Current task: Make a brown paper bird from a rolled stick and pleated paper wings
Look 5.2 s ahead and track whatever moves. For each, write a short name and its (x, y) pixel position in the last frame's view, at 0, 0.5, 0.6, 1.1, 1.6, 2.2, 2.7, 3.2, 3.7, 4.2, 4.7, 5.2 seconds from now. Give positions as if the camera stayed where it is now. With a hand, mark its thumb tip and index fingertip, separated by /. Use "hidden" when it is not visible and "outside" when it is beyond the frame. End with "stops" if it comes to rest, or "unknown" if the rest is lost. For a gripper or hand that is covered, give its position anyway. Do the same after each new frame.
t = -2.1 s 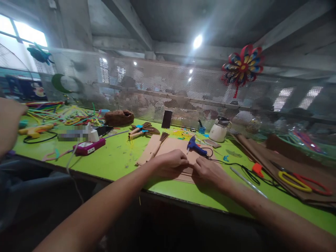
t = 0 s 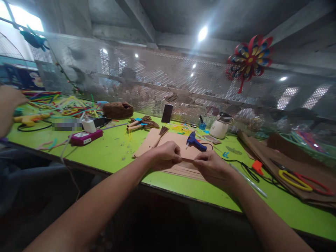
pleated brown paper strip: (187, 161) (187, 161) (186, 162) (190, 153) (185, 162) (185, 164) (185, 164) (187, 165) (187, 165) (189, 164) (191, 164) (189, 168)
left hand: (181, 162)/(180, 160) (180, 161)/(180, 162) (180, 161)/(180, 163) (182, 149)/(183, 152) (179, 162)/(177, 164) (178, 161)/(179, 162) (179, 161)/(179, 162) (180, 165)/(179, 168) (184, 166)/(182, 167) (186, 164)/(184, 164) (182, 161)/(185, 164) (180, 164)/(182, 167)

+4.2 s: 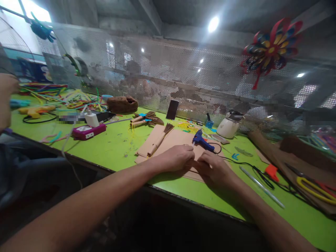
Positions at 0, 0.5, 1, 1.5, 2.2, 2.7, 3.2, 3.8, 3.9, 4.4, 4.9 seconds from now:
left hand: (192, 164)/(190, 164) (188, 161)/(191, 164) (186, 164)/(188, 167) (186, 164)/(187, 166) (183, 167)/(182, 167) (186, 165)/(188, 166) (194, 161)/(187, 168) (189, 162)/(187, 164) (189, 162)/(186, 163) (193, 167)/(191, 167) (188, 163)/(186, 163)
right hand: (198, 165)/(200, 168) (208, 167)/(206, 168) (205, 170)/(204, 172) (202, 169)/(202, 173) (206, 172)/(203, 175) (205, 173)/(205, 177) (196, 167)/(197, 163) (199, 165)/(201, 169) (201, 165)/(202, 169) (195, 166)/(200, 175) (198, 165)/(205, 174)

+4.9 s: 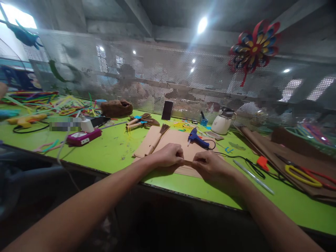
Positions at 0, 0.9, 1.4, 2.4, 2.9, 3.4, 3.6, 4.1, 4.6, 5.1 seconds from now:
left hand: (184, 161)/(182, 162) (180, 160)/(180, 160) (179, 158)/(177, 161) (193, 159)/(192, 165) (185, 159)/(184, 163) (187, 161)/(187, 164) (185, 161)/(184, 165) (180, 162)/(177, 164) (180, 161)/(178, 163) (190, 166)/(186, 165)
right hand: (193, 162)/(201, 170) (195, 163)/(196, 166) (194, 164)/(194, 166) (196, 154)/(189, 149) (198, 161)/(198, 166) (193, 163)/(191, 168) (193, 163)/(192, 167) (197, 166)/(199, 168) (195, 165)/(195, 166) (193, 167)/(192, 168)

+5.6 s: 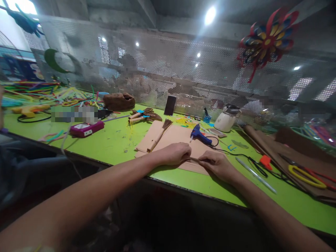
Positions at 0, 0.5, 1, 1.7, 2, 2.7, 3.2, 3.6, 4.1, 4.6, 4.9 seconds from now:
left hand: (190, 157)/(189, 159) (195, 161)/(192, 161) (195, 160)/(190, 163) (191, 160)/(191, 162) (189, 158)/(190, 161) (183, 155)/(183, 157) (183, 158)/(181, 159) (182, 159)/(179, 158) (181, 161)/(178, 160) (193, 158)/(188, 161) (190, 157)/(190, 159)
right hand: (200, 163)/(198, 163) (200, 162)/(198, 164) (200, 161)/(201, 165) (199, 160)/(197, 162) (206, 158)/(202, 155) (199, 162)/(199, 166) (199, 164)/(199, 167) (200, 165)/(203, 168) (198, 168)/(202, 170) (203, 163)/(204, 169) (202, 157)/(198, 151)

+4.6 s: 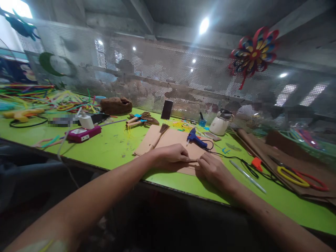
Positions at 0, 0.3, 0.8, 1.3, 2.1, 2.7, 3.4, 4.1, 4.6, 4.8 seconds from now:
pleated brown paper strip: (193, 162) (191, 161) (190, 160) (192, 161) (196, 150) (196, 147) (195, 145) (194, 141) (198, 156) (194, 158)
left hand: (190, 162)/(185, 165) (187, 161)/(187, 163) (186, 161)/(184, 161) (187, 162)/(185, 162) (192, 149)/(187, 150) (190, 147)/(188, 147) (190, 145)/(187, 147) (187, 133)/(181, 145) (199, 155)/(196, 160) (198, 157)/(196, 161)
right hand: (200, 166)/(201, 172) (198, 160)/(194, 155) (197, 161)/(196, 163) (197, 164)/(196, 168) (201, 155)/(198, 150) (203, 153)/(200, 148) (206, 150)/(201, 148) (203, 151)/(197, 145) (200, 152)/(203, 159) (200, 152)/(202, 156)

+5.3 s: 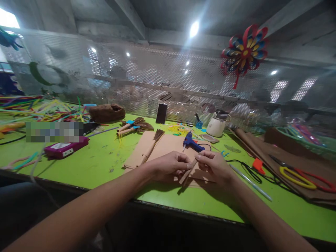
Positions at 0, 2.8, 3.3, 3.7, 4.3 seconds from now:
pleated brown paper strip: (188, 172) (165, 128) (162, 126) stops
scissors with red and yellow handles: (298, 175) hidden (202, 164) (199, 167) (199, 167)
left hand: (196, 168)/(190, 171) (165, 128)/(166, 129) (162, 126)/(163, 127) stops

